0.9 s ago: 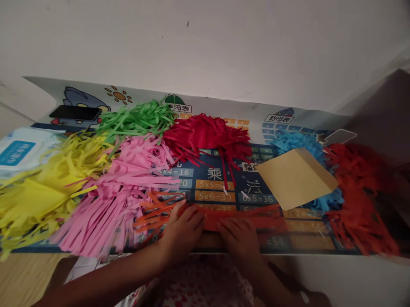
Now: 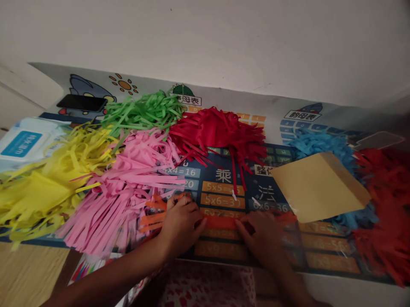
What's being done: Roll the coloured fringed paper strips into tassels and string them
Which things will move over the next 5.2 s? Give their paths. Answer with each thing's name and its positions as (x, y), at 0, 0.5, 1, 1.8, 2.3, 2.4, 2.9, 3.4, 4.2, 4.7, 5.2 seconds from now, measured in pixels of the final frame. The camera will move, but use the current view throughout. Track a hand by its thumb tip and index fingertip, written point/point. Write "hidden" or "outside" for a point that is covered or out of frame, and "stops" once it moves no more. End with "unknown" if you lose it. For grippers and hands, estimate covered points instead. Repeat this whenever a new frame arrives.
orange fringed paper strip: (220, 223) (224, 223) (220, 223) (223, 224) (224, 223) (224, 223) (224, 226) (225, 228) (229, 227) (230, 226) (227, 217)
left hand: (205, 217)/(200, 224) (210, 225)/(211, 225) (210, 223)/(211, 225) (205, 217)/(201, 222) (210, 221)/(213, 224) (211, 221)/(214, 224) (202, 226)/(210, 228) (204, 227)/(208, 231) (213, 226)/(220, 227) (223, 234)/(221, 230) (222, 221)/(226, 218)
right hand: (238, 217)/(241, 226) (244, 230)/(236, 228) (231, 232)/(225, 227) (241, 221)/(245, 227) (238, 225)/(232, 226) (233, 223)/(230, 223) (250, 234)/(241, 228) (247, 231)/(244, 233) (244, 228)/(239, 230) (236, 232)/(238, 233) (235, 222)/(232, 224)

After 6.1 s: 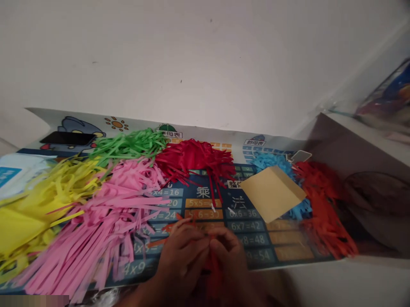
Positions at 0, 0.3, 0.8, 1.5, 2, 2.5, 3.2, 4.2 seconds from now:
orange fringed paper strip: (210, 252) (209, 254) (193, 256) (197, 256) (205, 252) (192, 254) (192, 277) hidden
left hand: (204, 248)/(215, 248) (211, 244)/(220, 243) (201, 236)/(203, 238) (205, 248)/(207, 251) (207, 250)/(207, 251) (210, 263)/(213, 265) (214, 306)/outside unknown
right hand: (209, 244)/(211, 238) (211, 242)/(214, 248) (234, 209)/(232, 209) (209, 250)/(211, 243) (213, 249)/(211, 251) (217, 258)/(213, 263) (242, 302)/(236, 304) (399, 279)/(392, 284)

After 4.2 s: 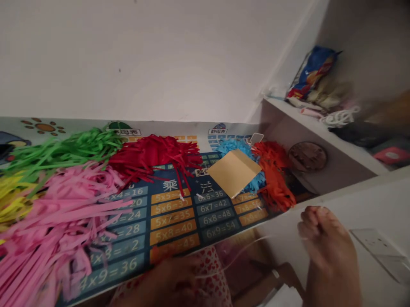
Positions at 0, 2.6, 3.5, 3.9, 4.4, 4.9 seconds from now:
glossy yellow backing sheet: (234, 173) (230, 176) (237, 182) (247, 191) (243, 136) (195, 135)
thin white string: (247, 246) (236, 215) stops
right hand: (305, 209)/(303, 214) (225, 157)/(220, 153) (232, 157)/(224, 156) (237, 172)/(234, 169) (252, 115)/(248, 116) (207, 124)/(207, 119)

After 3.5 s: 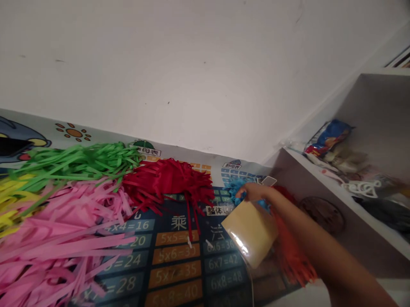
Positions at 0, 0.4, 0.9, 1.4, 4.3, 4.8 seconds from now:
glossy yellow backing sheet: (250, 232) (262, 247) (268, 184) (215, 168) (224, 172) (224, 172)
right hand: (249, 201)/(240, 197) (253, 220)/(249, 215) (282, 168)/(274, 165) (229, 161)/(229, 156) (250, 203)/(253, 207) (268, 189)/(270, 191)

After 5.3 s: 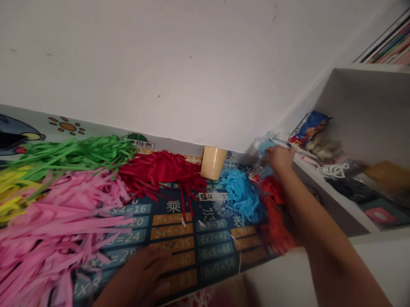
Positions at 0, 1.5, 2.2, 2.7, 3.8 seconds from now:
blue fringed paper strip: (266, 151) (142, 253) (156, 253) (164, 266) (161, 265)
left hand: (164, 287)/(178, 278) (103, 298)/(137, 260) (122, 287)/(149, 259) (132, 304)/(162, 273) (146, 265)/(143, 273)
right hand: (268, 149)/(267, 150) (173, 231)/(156, 223) (206, 210)/(207, 195) (178, 266)/(166, 261) (175, 250)/(174, 256)

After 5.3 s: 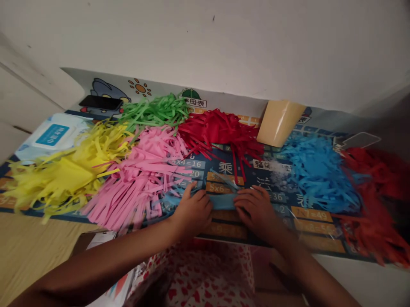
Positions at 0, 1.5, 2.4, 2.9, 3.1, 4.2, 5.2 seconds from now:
blue fringed paper strip: (222, 202) (219, 202) (192, 172) (179, 163) (201, 181) (219, 211) (220, 213)
left hand: (213, 213)/(208, 210) (206, 205)/(208, 204) (187, 176)/(188, 175) (176, 166)/(176, 165) (194, 183)/(198, 182) (205, 210)/(211, 212) (205, 207)/(204, 211)
right hand: (237, 205)/(233, 207) (232, 206)/(230, 205) (239, 192)/(237, 180) (231, 185)/(230, 172) (238, 194)/(238, 180) (237, 219)/(229, 211) (236, 209)/(238, 214)

